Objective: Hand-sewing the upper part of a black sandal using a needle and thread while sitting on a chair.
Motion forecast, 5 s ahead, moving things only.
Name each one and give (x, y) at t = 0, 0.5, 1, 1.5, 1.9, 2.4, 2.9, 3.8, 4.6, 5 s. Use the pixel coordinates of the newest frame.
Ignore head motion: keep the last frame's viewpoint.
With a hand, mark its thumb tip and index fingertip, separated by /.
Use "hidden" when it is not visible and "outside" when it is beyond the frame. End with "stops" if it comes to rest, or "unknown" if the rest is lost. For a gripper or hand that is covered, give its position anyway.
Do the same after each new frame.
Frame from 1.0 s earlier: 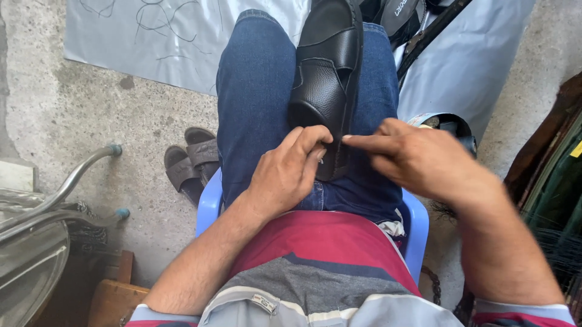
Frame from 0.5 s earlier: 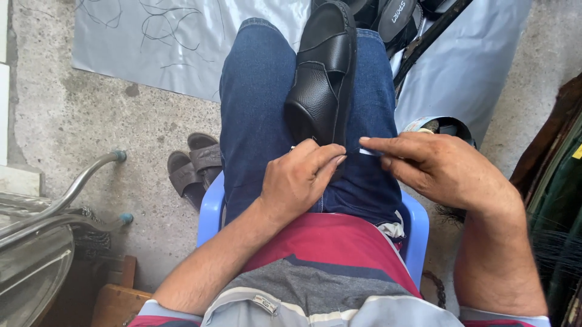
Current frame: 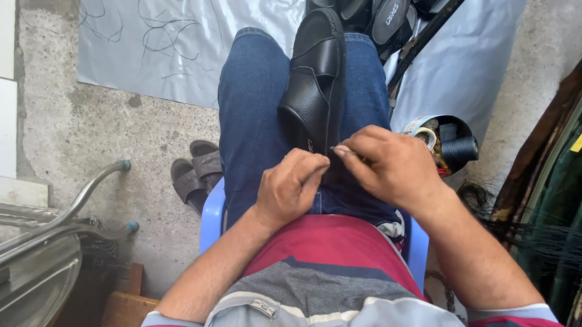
sewing awl with brass-tipped handle: (344, 150) (350, 147) (356, 144) (362, 141) (369, 145) (380, 138) (334, 148) (331, 146) stops
left hand: (322, 163)/(328, 162) (316, 164)/(323, 164) (307, 163)/(307, 145) (267, 209)/(283, 205) (308, 158)/(308, 146) (255, 157)/(267, 166) (316, 170)/(298, 137) (324, 164)/(312, 144) (326, 163)/(316, 143) (323, 159)/(320, 141)
right hand: (341, 155)/(341, 153) (437, 141)/(425, 136) (349, 160)/(348, 143) (342, 143)/(343, 139) (339, 143)/(340, 142) (357, 148)/(353, 128) (356, 156)/(328, 143) (353, 153)/(329, 142) (351, 156)/(330, 141) (339, 153)/(332, 144)

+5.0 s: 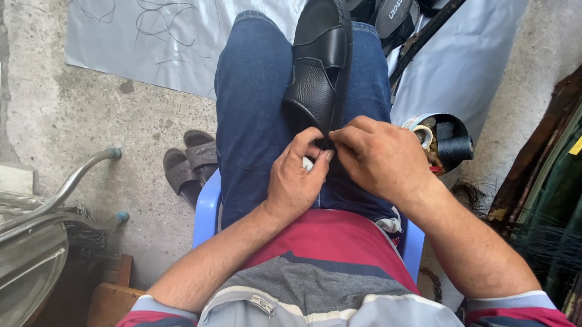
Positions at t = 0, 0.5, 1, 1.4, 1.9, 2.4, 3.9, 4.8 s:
sewing awl with brass-tipped handle: (331, 138) (336, 136) (331, 137) (331, 136) (345, 139) (360, 142) (351, 140) (361, 142)
left hand: (325, 151)/(323, 132) (290, 167)/(294, 159) (302, 143)/(299, 131) (309, 154)/(308, 150) (314, 154)/(313, 125) (316, 150)/(322, 144) (296, 161)/(303, 155) (306, 145)/(306, 131)
right hand: (341, 146)/(334, 136) (346, 145)/(339, 140) (340, 145)/(332, 139) (340, 144)/(333, 137) (398, 154)/(362, 125) (340, 149)/(340, 147) (341, 145)/(338, 134) (336, 139)/(332, 133)

